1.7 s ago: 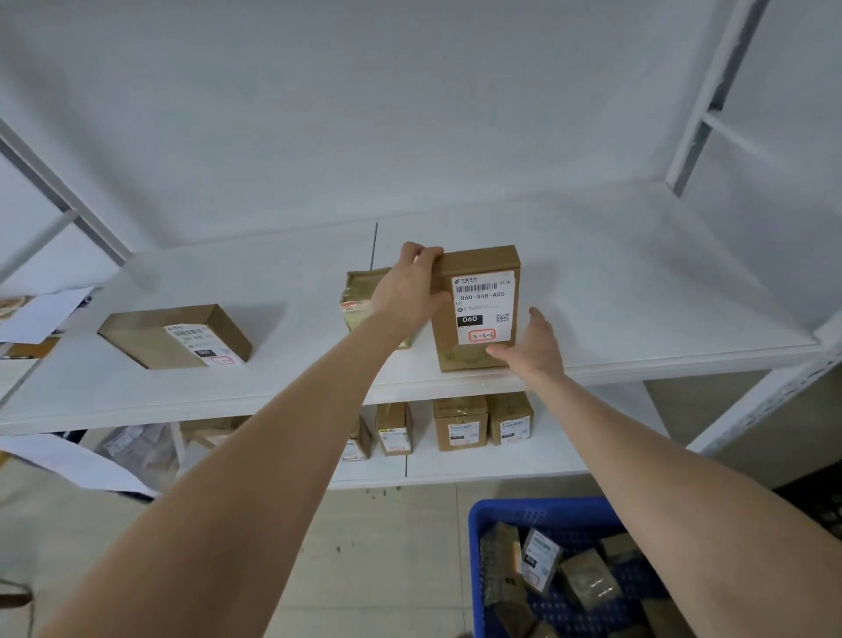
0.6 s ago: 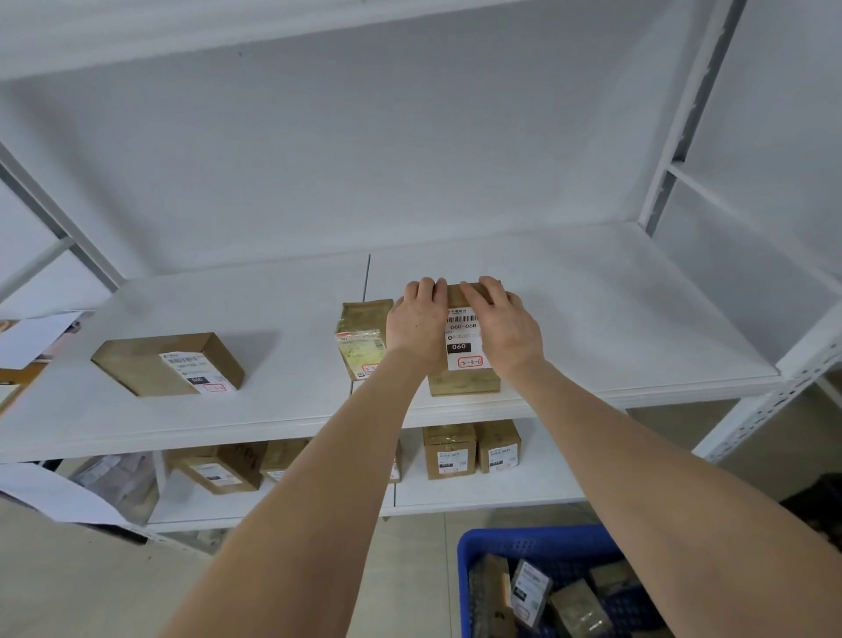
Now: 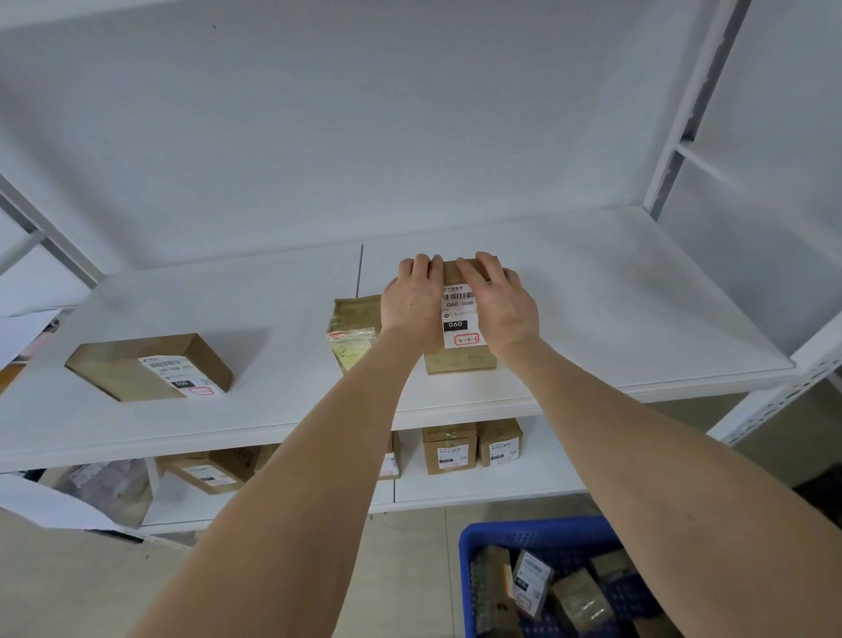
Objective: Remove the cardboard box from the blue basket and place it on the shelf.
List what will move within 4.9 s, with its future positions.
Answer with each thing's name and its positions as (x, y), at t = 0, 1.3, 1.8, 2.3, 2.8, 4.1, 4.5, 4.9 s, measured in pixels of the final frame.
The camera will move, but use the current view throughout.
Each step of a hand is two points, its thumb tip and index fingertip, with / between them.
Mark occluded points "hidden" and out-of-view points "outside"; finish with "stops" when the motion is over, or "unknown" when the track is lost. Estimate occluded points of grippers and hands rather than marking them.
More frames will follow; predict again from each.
small squarish taped cardboard box: (581, 600) (581, 600) (581, 600) (581, 600) (592, 598) (632, 531) (675, 512) (717, 496)
left hand: (435, 310)/(432, 251) (432, 335)/(429, 293) (531, 480)/(531, 439) (596, 594)/(585, 558) (590, 621)/(569, 602) (624, 544)/(592, 529) (675, 531)/(651, 488) (780, 500)/(607, 433)
right hand: (482, 309)/(465, 258) (502, 343)/(492, 280) (612, 498)/(592, 439) (660, 602)/(642, 554) (603, 617)/(608, 596) (658, 534)/(657, 531) (701, 532)/(683, 502) (765, 482)/(729, 443)

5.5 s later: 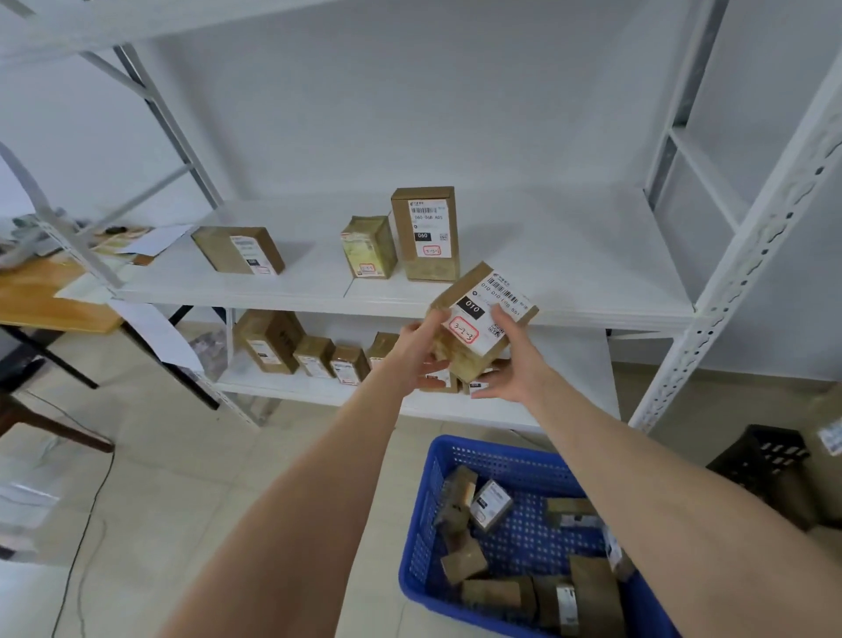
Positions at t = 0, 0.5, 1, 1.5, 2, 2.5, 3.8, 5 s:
small squarish taped cardboard box: (480, 320) (382, 339) (306, 293) (266, 234) (240, 203) (190, 180) outside outside
left hand: (452, 313)/(429, 329) (346, 329)/(348, 326) (268, 278)/(271, 282) (228, 212)/(227, 204) (197, 173)/(206, 159) (126, 148)/(140, 134) outside outside
right hand: (485, 309)/(479, 326) (375, 330)/(383, 341) (289, 281)/(309, 293) (245, 218)/(267, 229) (206, 187)/(230, 197) (147, 163)/(161, 173) outside outside

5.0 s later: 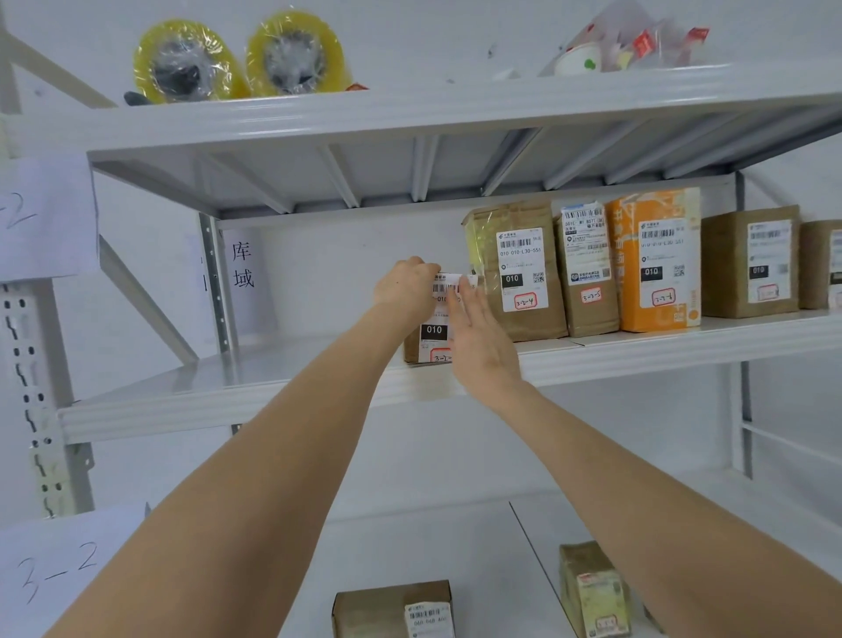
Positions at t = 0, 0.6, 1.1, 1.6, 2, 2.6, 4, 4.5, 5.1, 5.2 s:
left hand: (424, 288)/(432, 267) (410, 287)/(427, 273) (411, 290)/(427, 273) (415, 300)/(429, 264) (496, 359)/(517, 314) (685, 627)/(692, 580) outside outside outside outside
right hand: (465, 332)/(457, 278) (457, 349)/(436, 298) (457, 347)/(432, 301) (458, 343)/(458, 290) (544, 389)/(542, 332) outside/(756, 584) outside outside outside outside

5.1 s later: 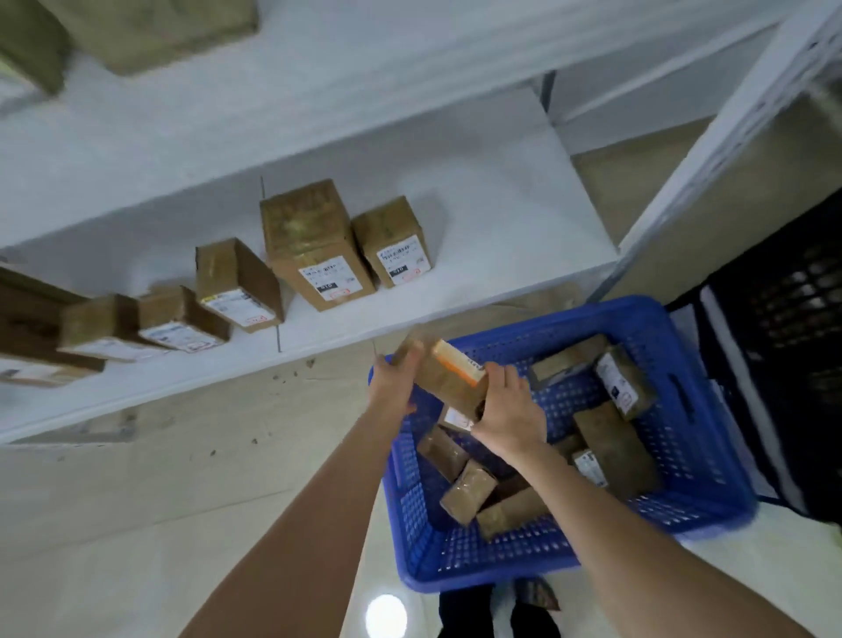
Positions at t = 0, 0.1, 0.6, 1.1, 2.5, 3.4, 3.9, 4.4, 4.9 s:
flat cardboard box with orange-edged label: (445, 374) (441, 354) (389, 249) (266, 329) (118, 262) (7, 233) outside (27, 150) (62, 171)
left hand: (421, 340)/(392, 356) (399, 308)/(382, 341) (162, 232)/(207, 274) unknown
right hand: (468, 424)/(486, 366) (482, 407)/(488, 337) (561, 291)/(571, 181) unknown

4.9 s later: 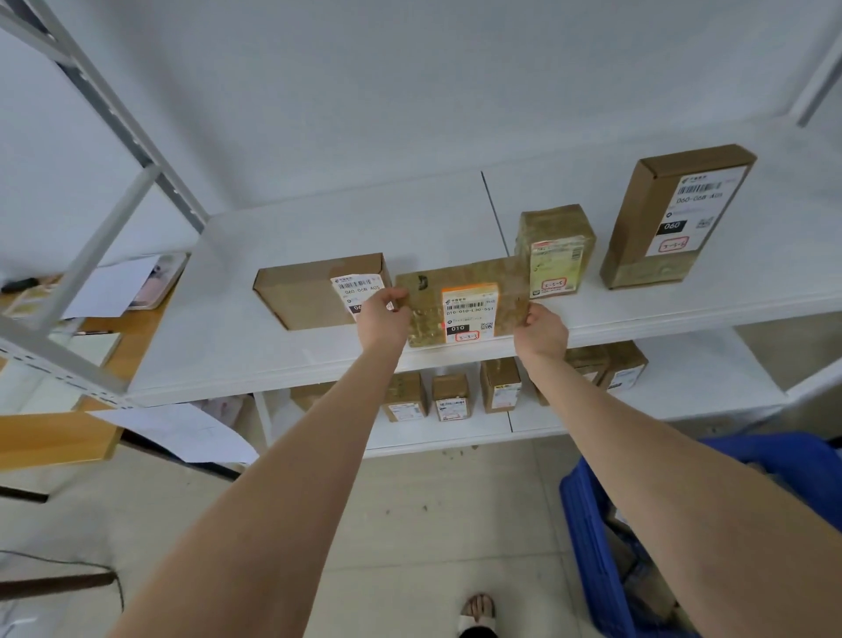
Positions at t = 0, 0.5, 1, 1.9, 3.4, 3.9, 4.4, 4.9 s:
flat cardboard box with orange-edged label: (462, 304) (468, 305) (460, 301) (455, 281) stops
left hand: (396, 311)/(404, 288) (427, 310)/(427, 269) (436, 314)/(434, 266) (425, 300)/(430, 251) (747, 468)/(766, 436) (835, 548)/(836, 511) (754, 516)/(742, 494) (706, 500)/(697, 477)
right hand: (522, 318)/(514, 317) (494, 305)/(499, 265) (481, 302)/(465, 263) (474, 282)/(460, 245) (819, 509)/(831, 449) outside (786, 527)/(783, 502) (726, 514)/(726, 502)

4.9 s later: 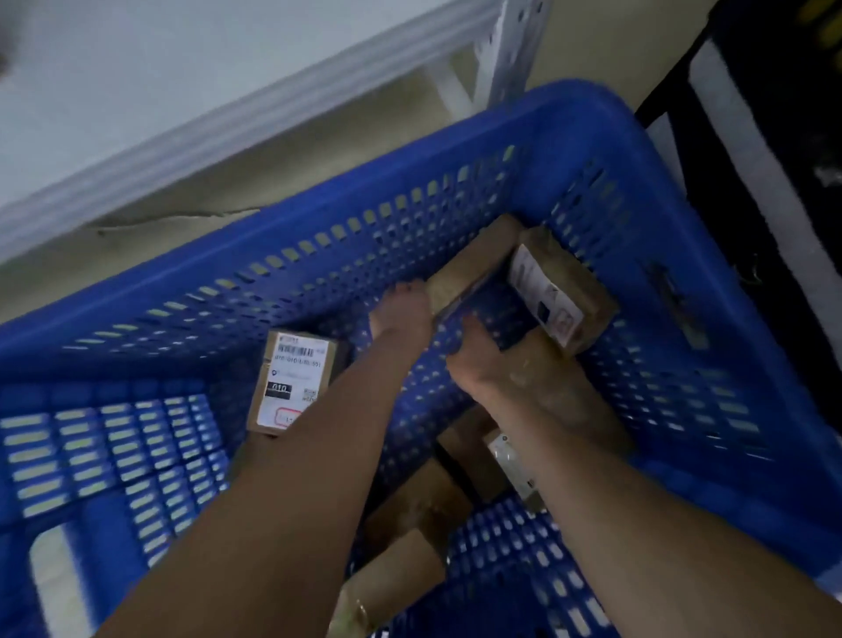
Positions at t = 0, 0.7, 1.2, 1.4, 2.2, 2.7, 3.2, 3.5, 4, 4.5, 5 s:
tall cardboard box with 010 label: (471, 270) outside hidden hidden hidden hidden hidden hidden hidden hidden hidden
left hand: (423, 324)/(411, 285) outside unknown
right hand: (453, 342)/(462, 314) (176, 481)/(300, 316) unknown

